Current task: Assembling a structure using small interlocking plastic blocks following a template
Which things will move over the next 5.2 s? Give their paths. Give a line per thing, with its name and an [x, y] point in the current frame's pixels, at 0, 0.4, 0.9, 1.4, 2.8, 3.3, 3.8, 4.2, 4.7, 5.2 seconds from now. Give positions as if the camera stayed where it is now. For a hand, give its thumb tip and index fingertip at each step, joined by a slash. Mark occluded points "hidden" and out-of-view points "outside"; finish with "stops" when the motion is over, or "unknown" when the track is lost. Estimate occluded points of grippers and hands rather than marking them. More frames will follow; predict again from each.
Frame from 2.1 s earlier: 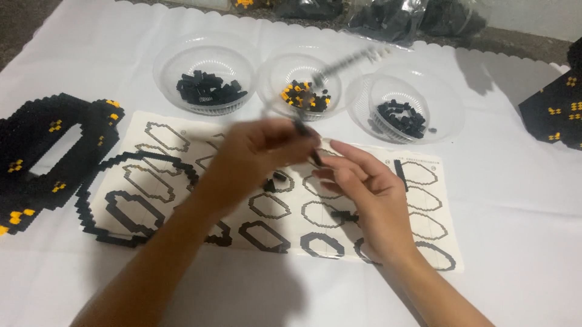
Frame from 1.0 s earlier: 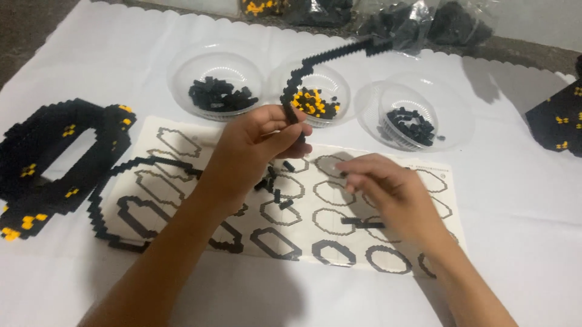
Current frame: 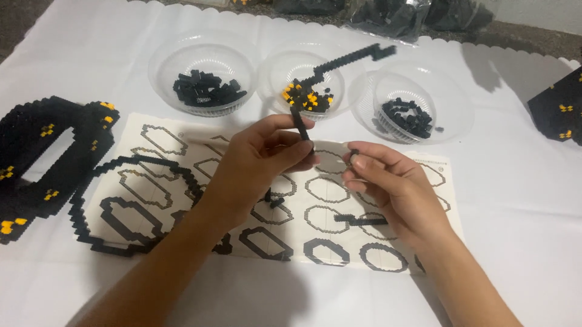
long curved black block strip: [311, 81] [316, 81] [317, 77] [310, 74] [334, 95] [340, 99] [336, 101] [341, 98] [356, 108] [345, 87]
small black block: [354, 154] [358, 150] [359, 153] [362, 152] [336, 167] [330, 171] [335, 171] [334, 180] [339, 170] [344, 160]
left hand: [308, 147]/[313, 128] [309, 149]/[316, 126] [308, 146]/[311, 128] [304, 145]/[302, 121] [319, 161]/[320, 138] [324, 166]/[326, 143] [318, 161]/[321, 144] [322, 161]/[326, 139] [339, 170]/[338, 157] [333, 159]/[333, 138]
right hand: [357, 162]/[350, 148] [363, 160]/[355, 146] [363, 158]/[356, 153] [368, 158]/[364, 144] [344, 177]/[340, 159] [338, 180]/[338, 164] [348, 177]/[341, 160] [336, 192]/[332, 172] [338, 176]/[340, 170] [354, 169]/[349, 155]

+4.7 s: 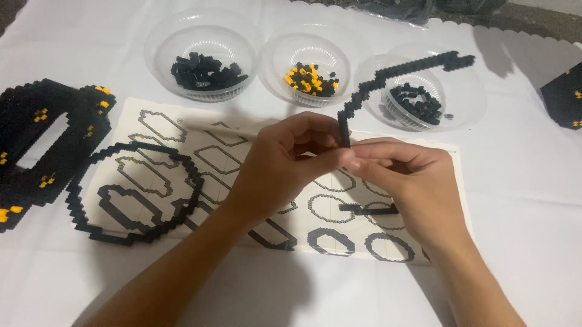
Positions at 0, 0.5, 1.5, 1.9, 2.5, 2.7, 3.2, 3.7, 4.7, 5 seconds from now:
long curved black block strip: [366, 88] [355, 65] [355, 71] [352, 76] [344, 74] stops
small black block: [346, 156] [351, 146] [347, 143] [345, 146] [339, 153] stops
left hand: [347, 154]/[346, 141] [340, 143]/[341, 121] [341, 147]/[339, 121] [338, 148]/[339, 123] [332, 146]/[331, 128] stops
right hand: [345, 161]/[347, 156] [362, 155]/[357, 140] [351, 155]/[349, 143] [351, 158]/[345, 147] [343, 161]/[337, 151] stops

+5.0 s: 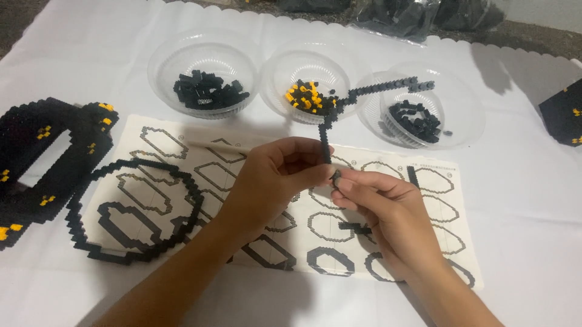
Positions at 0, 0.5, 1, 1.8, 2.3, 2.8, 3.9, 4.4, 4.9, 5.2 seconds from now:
long curved black block strip: [342, 103] [348, 106] [355, 109] [364, 110] [359, 102] [281, 56] [235, 32] [271, 35] [276, 38] [282, 40]
left hand: [329, 171]/[330, 154] [332, 172]/[332, 155] [333, 172]/[334, 158] [336, 170]/[335, 139] [335, 180]/[333, 140] [281, 131]/[283, 111] [251, 109]/[256, 85] [272, 121]/[278, 99] [275, 123]/[281, 103] [276, 122]/[285, 107]
right hand: [343, 187]/[337, 176] [341, 186]/[334, 179] [342, 185]/[334, 179] [346, 179]/[361, 158] [346, 183]/[361, 161] [346, 179]/[359, 149] [329, 78]/[327, 84] [321, 82]/[307, 84] [327, 86]/[313, 77] [326, 79]/[326, 70]

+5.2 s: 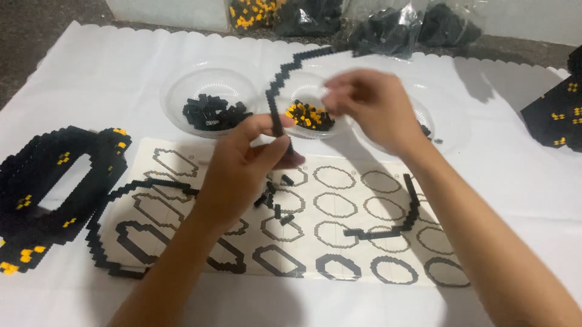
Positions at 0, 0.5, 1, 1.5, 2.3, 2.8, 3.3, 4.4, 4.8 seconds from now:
long curved black block strip: [286, 69] [330, 105] [336, 114] [342, 115] [343, 114] [343, 115] [344, 113] [326, 99] [205, 30]
small black block: hidden [345, 178] [334, 189] [336, 188] [335, 189] [335, 189] [335, 188] [325, 174] [256, 116]
left hand: [284, 140]/[291, 126] [318, 168]/[328, 157] [330, 180]/[335, 167] [333, 182]/[338, 169] [332, 181]/[338, 166] [332, 182]/[337, 167] [332, 181]/[337, 165] [315, 169]/[324, 152] [237, 107]/[243, 87]
right hand: [326, 99]/[325, 91] [350, 181]/[353, 171] [344, 190]/[346, 182] [345, 191]/[349, 180] [348, 194]/[346, 177] [348, 194]/[346, 177] [344, 194]/[343, 173] [344, 200]/[361, 145] [393, 154]/[390, 145]

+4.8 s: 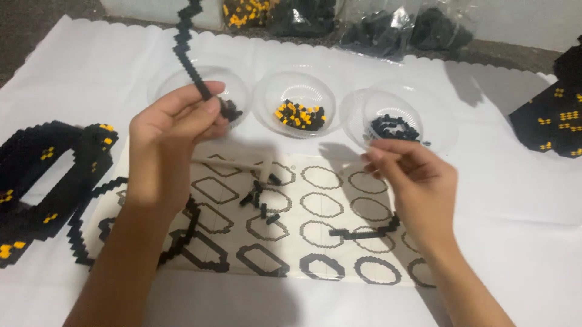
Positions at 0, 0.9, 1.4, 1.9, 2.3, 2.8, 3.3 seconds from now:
long curved black block strip: [184, 27] [264, 63] [285, 85] [288, 90] [288, 90] [311, 101] [304, 109]
small black block: [236, 114] [279, 147] hidden hidden hidden hidden hidden
small black block: hidden hidden [341, 175] [344, 178] [339, 179] [332, 180] [328, 187]
left hand: [216, 105]/[224, 86] [268, 142]/[278, 122] [294, 168]/[297, 152] [294, 168]/[298, 158] [293, 164]/[298, 154] [309, 180]/[313, 163] [317, 184]/[315, 169]
right hand: [374, 155]/[372, 146] [397, 119]/[390, 116] [342, 190]/[338, 166] [350, 176]/[339, 170] [346, 180]/[337, 171] [337, 188]/[329, 172] [329, 195]/[323, 176]

